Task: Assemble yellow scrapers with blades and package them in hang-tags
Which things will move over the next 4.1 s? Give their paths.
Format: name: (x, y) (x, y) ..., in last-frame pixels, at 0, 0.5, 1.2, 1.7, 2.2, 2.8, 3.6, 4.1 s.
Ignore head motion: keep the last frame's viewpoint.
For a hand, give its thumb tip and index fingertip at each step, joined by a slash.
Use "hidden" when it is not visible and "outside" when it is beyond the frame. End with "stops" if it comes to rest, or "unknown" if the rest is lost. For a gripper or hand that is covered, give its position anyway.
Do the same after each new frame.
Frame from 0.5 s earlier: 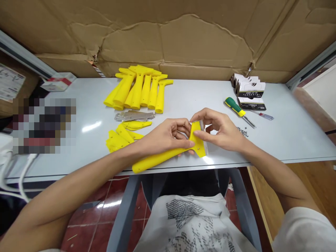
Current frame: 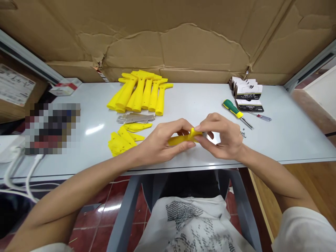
yellow scraper with blade: (180, 140) (180, 133) (159, 123) (165, 127) (162, 127) (162, 122) (150, 114) (150, 114)
green and yellow screwdriver: (237, 113) (237, 113) (232, 103) (215, 102) (211, 104) (187, 94) (169, 74) (177, 75)
left hand: (195, 144)/(193, 137) (187, 133)/(185, 134) (179, 123)/(179, 127) (186, 130)/(182, 134) (185, 130)/(182, 133) (184, 127)/(181, 130) (169, 114)/(169, 118) (169, 114)/(169, 119)
right hand: (196, 137)/(194, 132) (200, 132)/(186, 135) (231, 104)/(228, 96) (225, 92)/(228, 74) (218, 96)/(224, 78) (198, 75)/(191, 59) (172, 32)/(170, 9) (169, 54)/(180, 23)

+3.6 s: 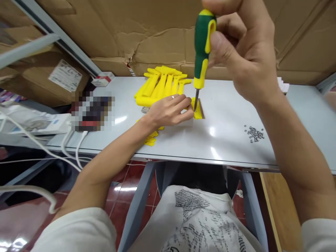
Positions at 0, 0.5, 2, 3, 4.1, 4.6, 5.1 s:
green and yellow screwdriver: (201, 67) (207, 67) (196, 65) (202, 71) stops
left hand: (188, 107)/(187, 111) (188, 107)/(187, 112) (186, 104)/(184, 111) (187, 105)/(186, 112) (192, 113)/(186, 114) (194, 112)/(188, 113) (197, 113)/(191, 115)
right hand: (212, 27)/(210, 6) (205, 48)/(217, 19) (221, 29)/(194, 13) (220, 27)/(205, 19) (208, 48)/(184, 25) unknown

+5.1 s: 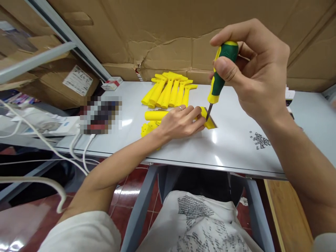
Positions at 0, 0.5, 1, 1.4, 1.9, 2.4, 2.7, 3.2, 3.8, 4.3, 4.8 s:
yellow scraper with blade: (180, 117) (181, 118) (183, 105) (184, 117) (186, 114) (180, 109) (179, 114) (179, 115) (179, 114) (189, 113) (192, 114)
green and yellow screwdriver: (218, 84) (218, 83) (284, 64) (232, 130) (231, 128) (295, 102) (279, 106) (294, 124) (267, 120) (249, 111) (246, 119)
small metal screw: hidden hidden hidden (197, 95) (193, 97) (189, 99) hidden hidden hidden hidden hidden
left hand: (204, 119)/(197, 120) (201, 113)/(201, 118) (204, 107)/(195, 111) (207, 101)/(196, 113) (212, 111)/(200, 111) (198, 108)/(192, 108) (198, 111)/(197, 111) (192, 116)/(197, 114) (195, 114)/(197, 113) (201, 123)/(208, 127) (207, 127)/(203, 129)

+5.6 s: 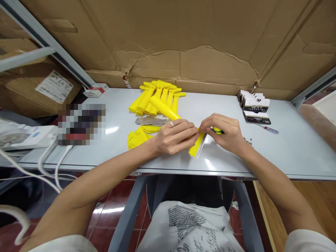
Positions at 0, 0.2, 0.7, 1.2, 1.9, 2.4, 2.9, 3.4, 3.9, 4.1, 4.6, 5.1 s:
yellow scraper with blade: (180, 124) (179, 125) (176, 124) (166, 117) (158, 104) (183, 136) (184, 143) stops
green and yellow screwdriver: (220, 130) (220, 131) (222, 133) (243, 117) (235, 126) (246, 124) (225, 130) stops
small metal screw: hidden hidden hidden hidden hidden (186, 111) (190, 119) stops
small metal screw: hidden hidden hidden hidden hidden (213, 119) (201, 130) (202, 131) stops
left hand: (198, 135)/(196, 139) (198, 135)/(196, 140) (194, 131)/(194, 136) (182, 117)/(188, 122) (183, 103)/(175, 102) (208, 124)/(197, 123) (207, 136)/(199, 130) (205, 134)/(199, 130) (205, 137)/(199, 131) (205, 138)/(198, 131) (207, 137)/(198, 131) (207, 140)/(199, 130)
right hand: (205, 126)/(203, 133) (204, 127)/(202, 133) (206, 130)/(197, 131) (228, 120)/(226, 122) (228, 127)/(228, 131) (218, 119)/(212, 124) (204, 131)/(203, 132) (202, 135)/(204, 132) (202, 136)/(204, 132) (201, 136)/(204, 132) (200, 137)/(203, 133) (200, 139)/(203, 135)

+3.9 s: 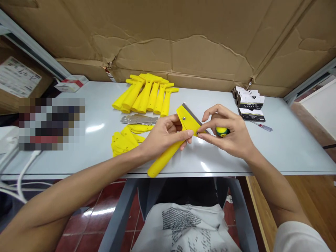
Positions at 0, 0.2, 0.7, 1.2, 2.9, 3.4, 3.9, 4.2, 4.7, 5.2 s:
yellow scraper with blade: (174, 143) (173, 143) (175, 143) (174, 143) hidden (163, 135) (167, 135) (173, 136) stops
green and yellow screwdriver: (223, 131) (221, 130) (220, 130) (221, 131) (239, 106) (225, 117) (224, 119) (222, 119) (214, 121) (211, 117)
small metal screw: (197, 132) (196, 132) (196, 133) (196, 134) hidden (191, 139) (193, 140) hidden hidden hidden
right hand: (196, 137)/(198, 133) (196, 137)/(199, 133) (194, 138)/(197, 134) (194, 141)/(197, 135) (256, 90)/(267, 89) (235, 102)/(246, 100) (230, 111)/(238, 102) (216, 122)/(237, 100) (209, 116)/(214, 88) (220, 112)/(219, 96)

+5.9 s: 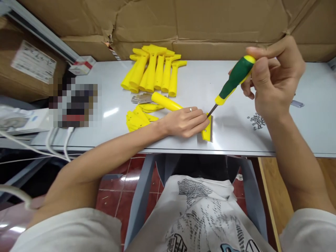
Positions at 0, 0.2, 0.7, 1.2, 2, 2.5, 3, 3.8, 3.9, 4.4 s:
green and yellow screwdriver: (229, 87) (224, 85) (230, 86) (229, 87) (225, 86) (228, 89) (228, 90) (224, 91) (223, 91) (226, 89)
right hand: (251, 70)/(246, 59) (237, 75)/(241, 56) (234, 78)/(253, 64) (245, 69)/(246, 51) (230, 86)/(244, 59) (241, 83)/(240, 63) (243, 78)/(233, 54) (235, 94)/(237, 46) (230, 92)/(235, 52) (234, 89)/(235, 54)

